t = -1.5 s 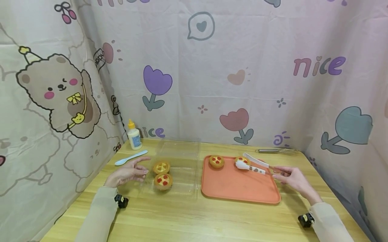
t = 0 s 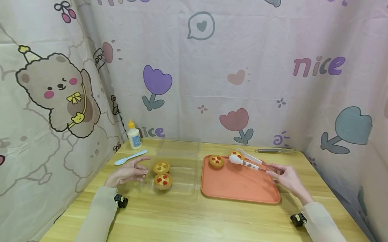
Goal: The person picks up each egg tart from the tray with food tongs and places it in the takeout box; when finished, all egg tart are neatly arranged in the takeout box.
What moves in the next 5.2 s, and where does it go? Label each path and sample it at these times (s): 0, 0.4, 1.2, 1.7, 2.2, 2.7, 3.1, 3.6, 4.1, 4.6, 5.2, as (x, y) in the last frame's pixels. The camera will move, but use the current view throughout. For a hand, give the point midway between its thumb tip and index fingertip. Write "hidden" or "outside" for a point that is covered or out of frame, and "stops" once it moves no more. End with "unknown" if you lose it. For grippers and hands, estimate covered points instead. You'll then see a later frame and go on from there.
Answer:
white-tipped food tongs: (256, 164) (252, 164) (241, 163) (230, 163) (221, 163) (214, 165) (208, 167) (203, 167) stops
egg tart with red fruit topping: (236, 157) (232, 157) (221, 156) (210, 157) (200, 155) (192, 158) (187, 162) (183, 165) (180, 167) stops
right hand: (265, 170) (260, 169) (248, 168) (236, 168) (226, 168) (219, 169) (212, 171) (206, 170) (202, 169) (199, 169) (202, 168)

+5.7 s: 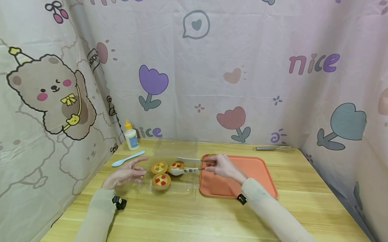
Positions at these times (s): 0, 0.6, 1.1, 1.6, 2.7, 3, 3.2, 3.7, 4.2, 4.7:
white-tipped food tongs: (198, 166) (198, 165) (199, 165) (204, 161) (223, 158) (230, 158) (233, 157) (237, 159) (235, 162) (234, 164)
right hand: (200, 167) (201, 166) (201, 167) (208, 163) (229, 161) (235, 161) (238, 161) (243, 162) (241, 165) (239, 167)

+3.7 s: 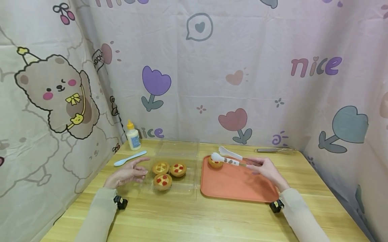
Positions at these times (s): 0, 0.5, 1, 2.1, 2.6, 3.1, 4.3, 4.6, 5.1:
white-tipped food tongs: (238, 160) (236, 163) (235, 165) (235, 163) (231, 162) (225, 163) (217, 168) (215, 169) (211, 171)
egg tart with red fruit topping: (215, 162) (215, 162) (215, 161) (214, 159) (209, 158) (202, 159) (194, 166) (191, 168) (186, 174)
right hand: (244, 163) (242, 166) (240, 169) (240, 167) (236, 166) (232, 166) (223, 171) (220, 172) (216, 173)

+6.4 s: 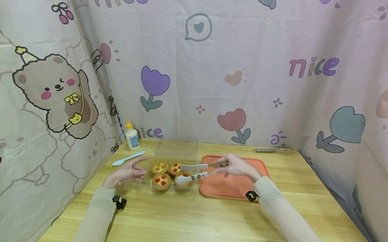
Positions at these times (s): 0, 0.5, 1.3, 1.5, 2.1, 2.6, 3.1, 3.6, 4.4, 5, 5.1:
white-tipped food tongs: (207, 171) (208, 171) (210, 170) (212, 169) (218, 163) (228, 162) (237, 162) (249, 163) (261, 166) (271, 165) (273, 166)
right hand: (209, 171) (211, 171) (214, 171) (216, 171) (223, 166) (234, 166) (244, 167) (255, 169) (268, 170) (278, 172) (280, 172)

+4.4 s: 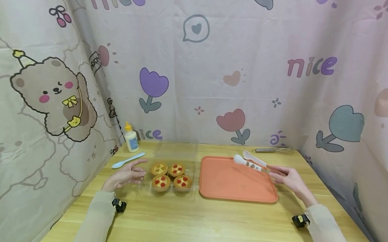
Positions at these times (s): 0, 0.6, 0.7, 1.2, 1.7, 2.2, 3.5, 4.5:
white-tipped food tongs: (261, 166) (270, 165) (273, 166) (286, 167) (285, 174) stops
left hand: (140, 168) (141, 168) (140, 168) (140, 168) (140, 168) (140, 168) (144, 157) (148, 154)
right hand: (268, 171) (277, 172) (280, 172) (291, 174) (289, 180) (286, 185) (217, 169) (193, 161)

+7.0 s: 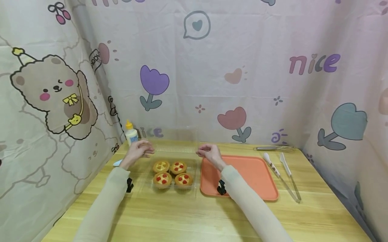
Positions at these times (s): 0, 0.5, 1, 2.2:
clear plastic takeout box with hinged lid: (173, 163) (172, 166) (172, 170) (171, 174)
left hand: (146, 146) (143, 147) (141, 156) (138, 174)
right hand: (194, 151) (195, 150) (194, 159) (193, 179)

